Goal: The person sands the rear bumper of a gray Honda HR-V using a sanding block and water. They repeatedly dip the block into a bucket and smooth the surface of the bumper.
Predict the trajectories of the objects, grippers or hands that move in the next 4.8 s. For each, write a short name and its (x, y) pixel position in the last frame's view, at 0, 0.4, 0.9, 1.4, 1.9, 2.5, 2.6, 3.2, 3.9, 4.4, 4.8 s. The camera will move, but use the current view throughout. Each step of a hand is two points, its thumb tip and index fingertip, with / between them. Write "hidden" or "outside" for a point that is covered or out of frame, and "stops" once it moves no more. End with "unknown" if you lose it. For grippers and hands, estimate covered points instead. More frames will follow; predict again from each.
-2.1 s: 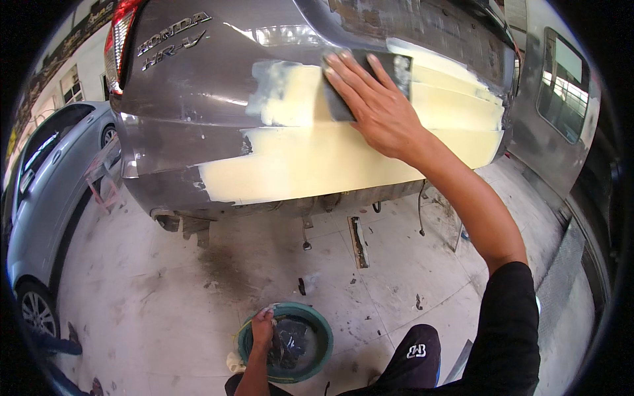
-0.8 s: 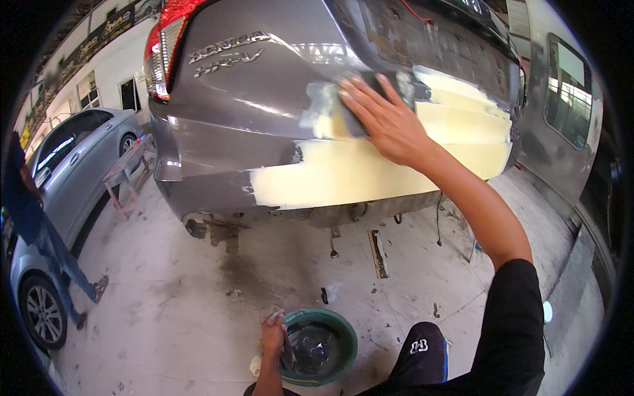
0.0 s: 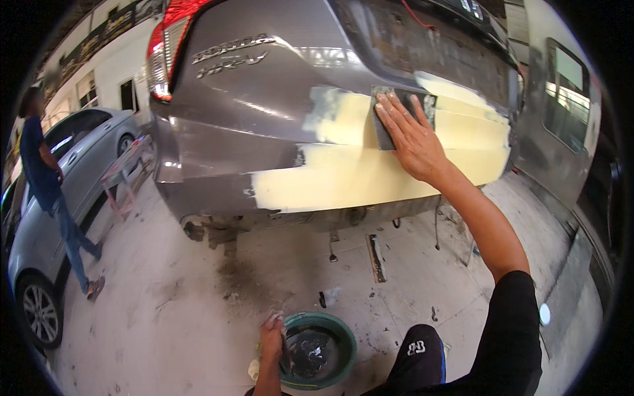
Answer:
dark gray sandpaper block: (402, 119) (405, 125) (377, 99) (403, 109) (384, 91) (406, 112) (395, 103) (394, 112) (388, 95) (369, 334) (396, 339)
wide metal putty scraper: (284, 346) (283, 350) (277, 351) (285, 345) (285, 347) (291, 352) (288, 351) (282, 355) (271, 345) (280, 349) (282, 347)
left hand: (280, 320)/(282, 316) (279, 319)/(280, 319) (273, 323)/(273, 319) (279, 319)/(282, 315) (281, 319)/(283, 313) (284, 316)/(285, 310) (281, 316)/(282, 310) (269, 336)/(271, 333) (259, 315)/(262, 312) (260, 312)/(263, 306) (262, 309)/(264, 303)
right hand: (390, 135)/(374, 100) (385, 139)/(367, 105) (366, 127)/(355, 86) (386, 128)/(374, 92) (368, 118)/(355, 77) (392, 136)/(377, 97) (381, 129)/(365, 87) (392, 144)/(370, 98) (388, 119)/(366, 78) (381, 340)/(360, 329) (405, 345)/(388, 335)

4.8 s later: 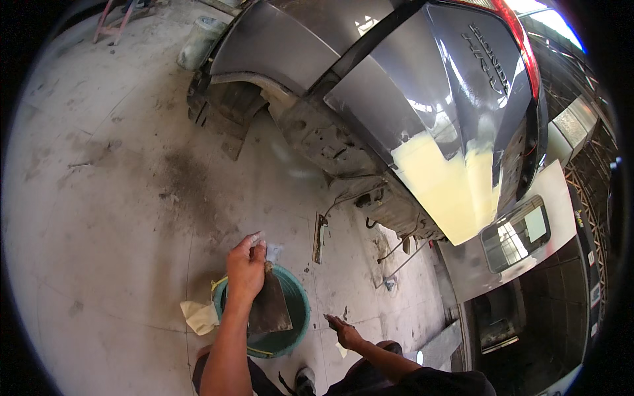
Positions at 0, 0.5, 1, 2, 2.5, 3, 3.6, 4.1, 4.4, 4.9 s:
dark gray sandpaper block: (334, 322) (337, 322) (438, 226) (465, 126) (443, 107) (442, 115) (442, 109) (443, 101) (444, 104) (444, 115)
wide metal putty scraper: (268, 301) (256, 296) (241, 292) (248, 293) (241, 290) (234, 286) stops
left hand: (262, 243)/(260, 236) (252, 243)/(251, 236) (242, 241)/(241, 234) (247, 243)/(244, 236) (238, 241)/(239, 234) (231, 240)/(231, 234) (231, 241)/(231, 236) (229, 237)/(229, 232) stops
right hand: (340, 330)/(327, 316) (343, 329)/(332, 315) (430, 242)/(433, 206) (469, 141)/(465, 102) (431, 116)/(439, 83) (426, 125)/(436, 87) (424, 124)/(436, 84) (419, 117)/(434, 76) (424, 119)/(431, 76) (423, 129)/(435, 85)

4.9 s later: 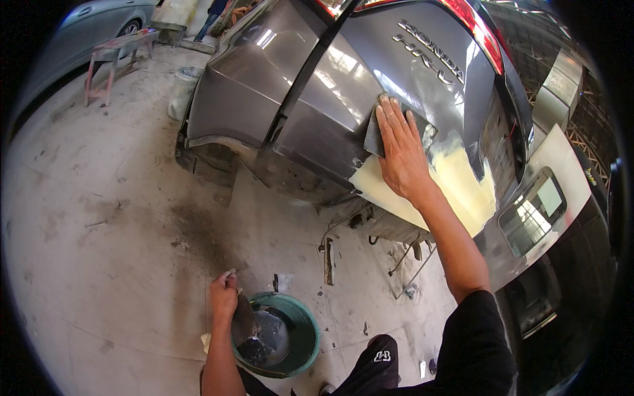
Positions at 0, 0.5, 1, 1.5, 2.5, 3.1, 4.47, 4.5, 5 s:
dark gray sandpaper block: (398, 130) (399, 110) (398, 129) (395, 112) (396, 114) (396, 121) (402, 126) (401, 119) (398, 116)
right hand: (382, 150)/(380, 103) (391, 137)/(385, 88) (383, 148)/(379, 103) (382, 137)/(381, 91) (384, 137)/(378, 92) (383, 147)/(377, 103) (385, 140)/(385, 95) stops

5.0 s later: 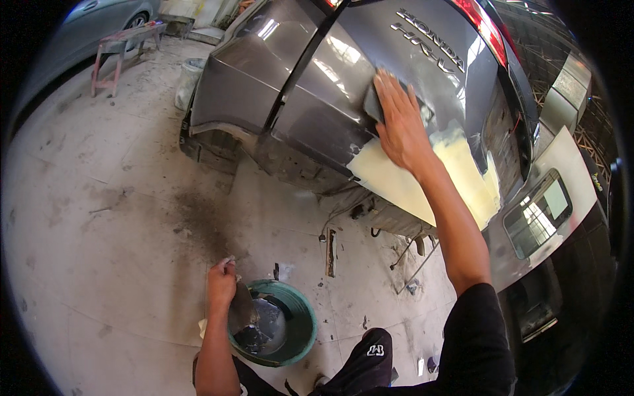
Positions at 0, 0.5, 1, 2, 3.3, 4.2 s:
right hand: (380, 125)/(382, 80) (372, 125)/(370, 82) (368, 132)/(364, 85) (373, 113)/(375, 68) (376, 130)/(381, 85) (368, 137)/(369, 93)

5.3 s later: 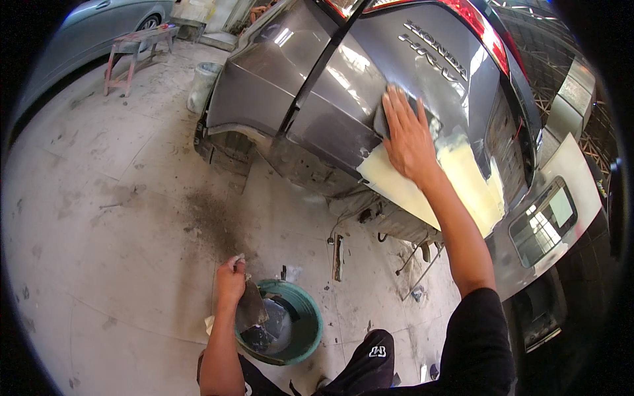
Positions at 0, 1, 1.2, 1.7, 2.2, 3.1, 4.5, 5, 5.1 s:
dark gray sandpaper block: (406, 118) (345, 268) (347, 306) (361, 319) (364, 326) (389, 174) (370, 146) (373, 168) (357, 147)
wide metal putty scraper: (250, 303) (279, 304) (284, 304) (289, 303) (291, 303) (301, 309) (289, 304) (274, 304) (269, 301)
left hand: (241, 260)/(240, 256) (265, 257)/(264, 250) (266, 255)/(267, 248) (267, 254)/(268, 248) (269, 253)/(270, 248) (286, 259)/(287, 254) (276, 259)/(274, 255) (260, 257)/(258, 252) (257, 257)/(254, 252)
right hand: (385, 135)/(389, 96) (357, 275)/(336, 256) (358, 316)/(343, 300) (365, 326)/(350, 313) (367, 331)/(354, 321) (400, 192)/(374, 155) (368, 161)/(347, 136) (363, 173)/(346, 148) (354, 163)/(335, 138)

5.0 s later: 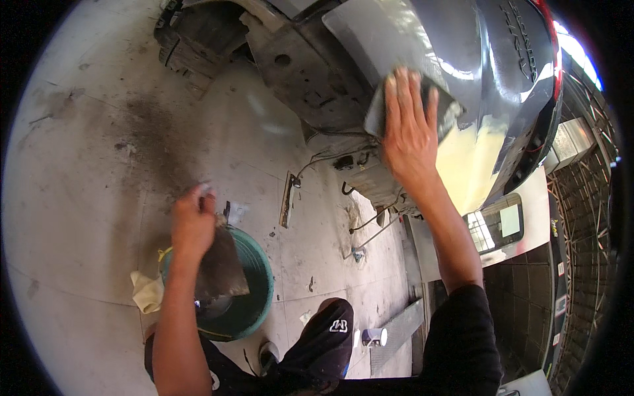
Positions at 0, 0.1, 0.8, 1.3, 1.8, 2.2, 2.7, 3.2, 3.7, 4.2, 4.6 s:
dark gray sandpaper block: (412, 107) (403, 72) (425, 78) (428, 109) (401, 77) (399, 88) (425, 106) (427, 84) (402, 112) (393, 98) (426, 107)
right hand: (393, 107)/(387, 67) (386, 91)/(379, 49) (413, 101)/(407, 57) (409, 113)/(405, 71) (382, 99)/(372, 56) (387, 105)/(378, 64) (408, 108)/(404, 65) (405, 103)/(409, 59) (378, 117)/(378, 77) (375, 115)/(372, 74) (401, 114)/(408, 66)

